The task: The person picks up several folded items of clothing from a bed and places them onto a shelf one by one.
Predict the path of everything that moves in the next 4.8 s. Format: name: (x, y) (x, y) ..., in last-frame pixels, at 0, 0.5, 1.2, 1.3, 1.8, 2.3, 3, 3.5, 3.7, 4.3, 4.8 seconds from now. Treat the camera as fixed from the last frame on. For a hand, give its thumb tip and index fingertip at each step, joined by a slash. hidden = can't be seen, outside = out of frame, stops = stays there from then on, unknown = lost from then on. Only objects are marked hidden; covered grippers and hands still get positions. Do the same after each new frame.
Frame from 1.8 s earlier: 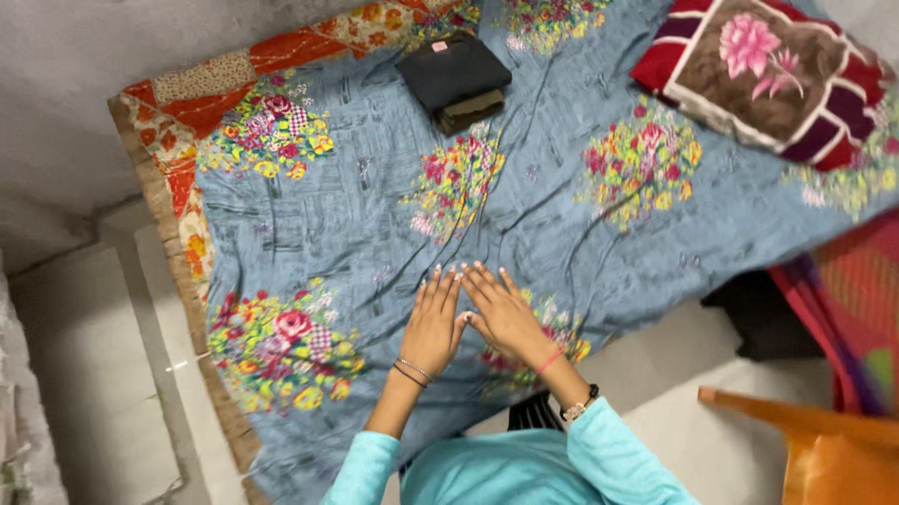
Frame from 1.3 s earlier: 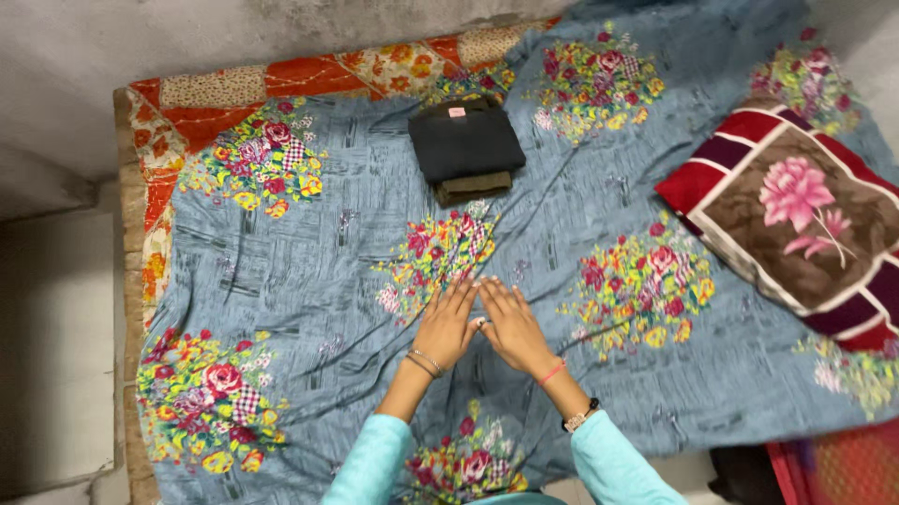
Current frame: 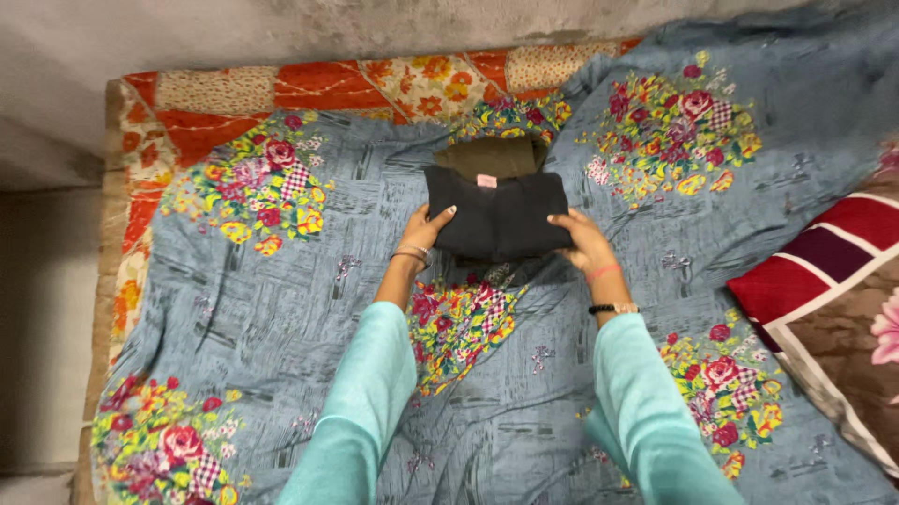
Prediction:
folded black top with pink label: (497, 215) (447, 362) outside outside outside outside outside outside outside outside outside
left hand: (453, 210)/(450, 205) (375, 348)/(380, 327) outside outside outside outside outside outside outside outside outside
right hand: (553, 218)/(550, 209) (528, 339)/(519, 313) (334, 459)/(323, 432) (302, 481)/(290, 453) outside outside/(49, 496) outside outside outside outside outside

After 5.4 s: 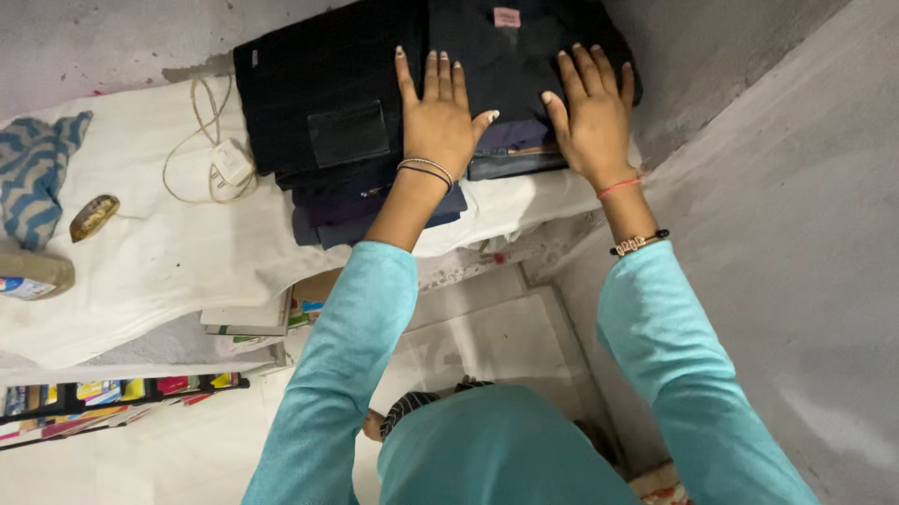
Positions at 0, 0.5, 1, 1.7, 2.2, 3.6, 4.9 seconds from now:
left hand: (494, 112)/(453, 59) (517, 216)/(518, 157) (474, 302)/(502, 262) (407, 496)/(451, 470) outside outside outside
right hand: (547, 93)/(563, 54) (514, 201)/(536, 149) (471, 302)/(509, 269) (407, 489)/(453, 476) outside outside outside

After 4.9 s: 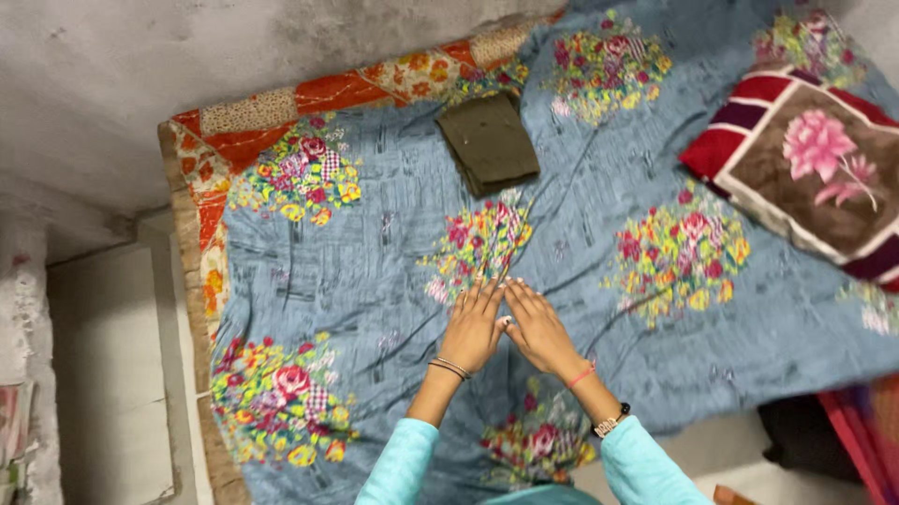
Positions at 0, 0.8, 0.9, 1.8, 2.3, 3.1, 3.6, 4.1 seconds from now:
folded olive green cargo pants: (487, 142) (483, 145) (480, 150) (477, 182) (414, 286) (173, 489) (102, 482) (32, 441)
left hand: (505, 320)/(500, 285) (479, 197)/(451, 187) (476, 196)/(448, 195) (457, 218)/(445, 217) (397, 332)/(384, 323) outside outside/(126, 504) (44, 500)/(61, 473)
right hand: (506, 325)/(508, 286) (517, 170)/(529, 159) (518, 167)/(532, 162) (517, 206)/(513, 202) (467, 300)/(457, 286) (268, 475)/(251, 444) (206, 468)/(193, 438) (148, 435)/(145, 403)

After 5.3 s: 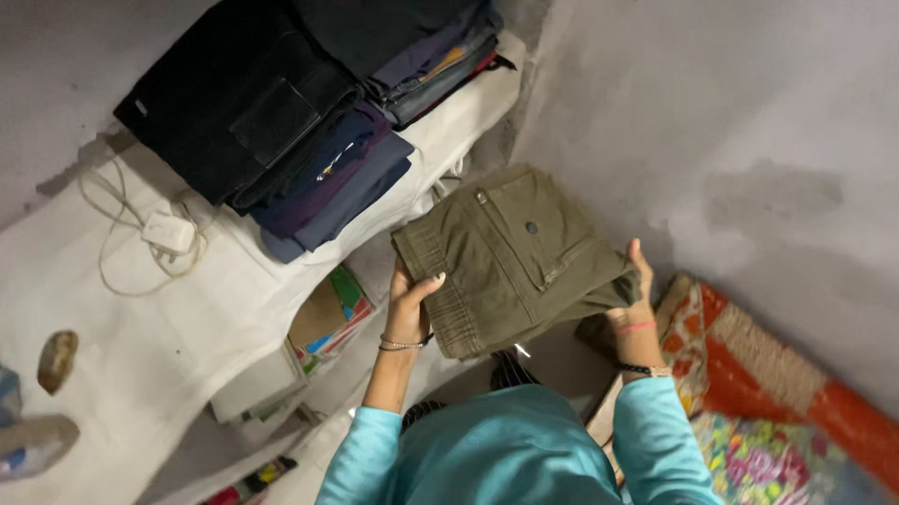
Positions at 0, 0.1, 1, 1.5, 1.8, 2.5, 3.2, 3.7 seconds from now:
folded olive green cargo pants: (511, 260) (520, 232) (403, 27) (400, 23) (400, 23) (400, 23) (400, 23) hidden
left hand: (437, 280)/(425, 240) (446, 262)/(427, 220) (283, 30)/(245, 22) (372, 61)/(318, 42) (373, 63)/(318, 39) (477, 169)/(472, 118) (537, 414)/(575, 381) outside
right hand: (639, 241)/(594, 242) (645, 213)/(609, 214) outside (422, 35)/(406, 5) (426, 36)/(411, 3) (479, 171)/(485, 118) (531, 409)/(578, 386) outside

